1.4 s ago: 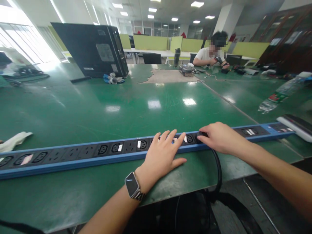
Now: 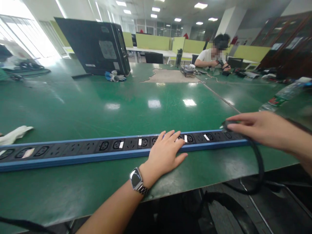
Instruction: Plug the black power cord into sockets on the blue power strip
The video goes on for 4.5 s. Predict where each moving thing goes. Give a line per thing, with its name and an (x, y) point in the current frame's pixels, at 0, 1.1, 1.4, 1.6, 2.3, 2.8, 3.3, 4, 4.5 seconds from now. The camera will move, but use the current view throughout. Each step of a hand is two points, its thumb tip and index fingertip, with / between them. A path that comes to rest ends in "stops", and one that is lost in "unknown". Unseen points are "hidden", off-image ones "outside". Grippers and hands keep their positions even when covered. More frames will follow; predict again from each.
black power cord with plug: (228, 126) (121, 139) (122, 147) (126, 148) (165, 140) (169, 140) (171, 137) (202, 137) (232, 122)
left hand: (186, 156)/(184, 145) (134, 139)/(130, 127) (133, 147)/(131, 138) (134, 148)/(134, 138) (166, 143)/(169, 134) (166, 144)/(172, 135) (171, 141)/(177, 129) (177, 155)/(174, 133) (175, 154)/(174, 132)
right hand: (227, 127)/(226, 124) (183, 141)/(182, 132) (194, 138)/(193, 139) (193, 140)/(192, 139) (194, 140)/(189, 135) (194, 139)/(189, 135) (196, 132)/(192, 131) (200, 135)/(201, 137) (234, 123)/(233, 121)

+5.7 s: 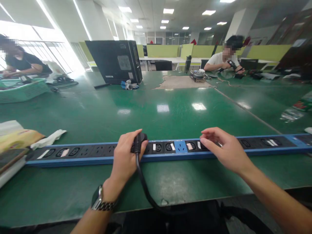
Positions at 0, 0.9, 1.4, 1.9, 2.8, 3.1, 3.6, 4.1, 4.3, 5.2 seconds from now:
black power cord with plug: (139, 140) (176, 146) (185, 146) (226, 136) (270, 125) (264, 139) (257, 129) (136, 145) (142, 151) (182, 144)
left hand: (149, 143)/(146, 132) (179, 150)/(177, 140) (184, 147)/(187, 139) (209, 140)/(205, 120) (189, 146)/(186, 140) (189, 146)/(186, 141) (192, 146)/(191, 134) (142, 144)/(139, 132) (148, 151)/(149, 140) (185, 147)/(185, 139)
right hand: (202, 140)/(202, 136) (210, 144)/(207, 141) (210, 142)/(207, 141) (225, 138)/(219, 136) (271, 125)/(278, 121) (264, 140)/(260, 137) (250, 131)/(251, 128) (209, 139)/(208, 134) (212, 143)/(212, 140) (214, 143)/(210, 141)

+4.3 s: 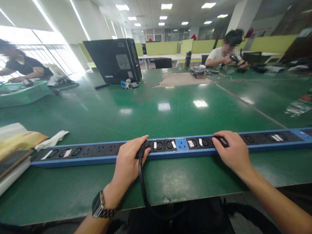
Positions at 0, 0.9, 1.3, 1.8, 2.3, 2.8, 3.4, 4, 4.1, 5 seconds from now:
black power cord with plug: (142, 150) (183, 142) (198, 136) (221, 139) (221, 138) (266, 134) (248, 130) (143, 146) (147, 147) (140, 132)
left hand: (149, 149)/(149, 139) (186, 144)/(186, 136) (199, 139)/(199, 124) (189, 146)/(186, 137) (188, 147)/(185, 139) (188, 147)/(185, 139) (205, 154)/(201, 135) (152, 147)/(151, 140) (155, 147)/(154, 140) (152, 137)/(150, 124)
right hand: (214, 140)/(214, 137) (216, 140)/(212, 138) (225, 128)/(216, 128) (221, 135)/(216, 135) (219, 137)/(215, 138) (267, 133)/(260, 130) (248, 133)/(244, 129) (211, 141)/(209, 142) (209, 143)/(208, 144) (210, 144)/(208, 147)

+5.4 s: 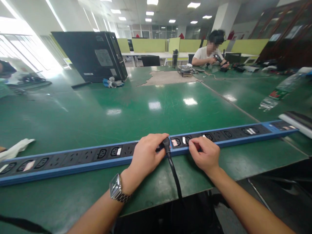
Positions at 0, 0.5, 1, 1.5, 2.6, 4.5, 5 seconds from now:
black power cord with plug: (167, 143) (169, 144) (164, 146) (166, 141) (167, 144) (238, 131) (245, 132)
left hand: (165, 147)/(169, 138) (165, 148)/(169, 137) (163, 149)/(170, 139) (164, 144)/(165, 141) (167, 147)/(171, 138) (171, 145)/(168, 139) (171, 145)/(167, 139)
right hand: (192, 144)/(191, 147) (192, 145)/(191, 149) (191, 146)/(190, 149) (191, 145)/(190, 149) (192, 145)/(191, 149) (236, 128)/(242, 128) (240, 132)/(246, 131)

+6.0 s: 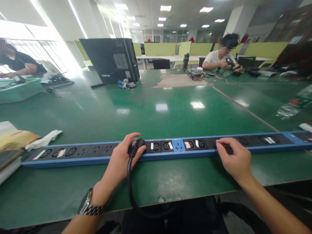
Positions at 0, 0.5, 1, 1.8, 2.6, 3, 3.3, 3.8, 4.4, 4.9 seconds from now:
black power cord with plug: (136, 146) (142, 146) (177, 142) (172, 138) (180, 130) (222, 136) (217, 138) (219, 134) (260, 137) (195, 155)
left hand: (143, 144)/(140, 134) (150, 149)/(147, 143) (184, 144)/(180, 138) (181, 138)/(176, 137) (189, 134)/(182, 121) (197, 140)/(195, 120) (180, 144)/(178, 137) (181, 143)/(178, 138) (181, 143)/(178, 138) (198, 152)/(195, 131)
right hand: (217, 143)/(217, 142) (213, 145)/(212, 145) (214, 145)/(212, 146) (213, 145)/(212, 145) (216, 139)/(214, 142) (217, 136)/(223, 143) (210, 141)/(212, 141) (215, 134)/(218, 136) (253, 140)/(254, 135) (196, 138)/(188, 131)

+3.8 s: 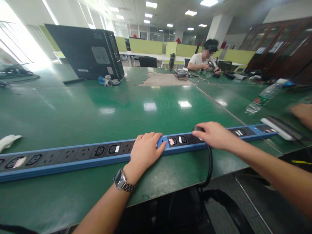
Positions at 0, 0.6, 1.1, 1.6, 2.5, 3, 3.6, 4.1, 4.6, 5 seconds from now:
black power cord with plug: (199, 130) (232, 131) (175, 151) (125, 148) (166, 144) (195, 130) (198, 131) (232, 129) (214, 130) (118, 149)
left hand: (165, 141)/(162, 136) (165, 141)/(162, 136) (179, 148)/(176, 129) (134, 148)/(135, 141) (167, 145)/(170, 139) (193, 137)/(194, 106) (174, 150)/(172, 133) (175, 150)/(172, 134) (188, 151)/(183, 126) (123, 148)/(124, 137)
right hand: (195, 130)/(198, 132) (227, 134)/(228, 130) (173, 134)/(169, 128) (192, 133)/(192, 134) (192, 135)/(191, 137) (193, 133)/(190, 124) (199, 130)/(198, 128) (232, 131)/(230, 127) (214, 135)/(216, 124) (193, 137)/(193, 135)

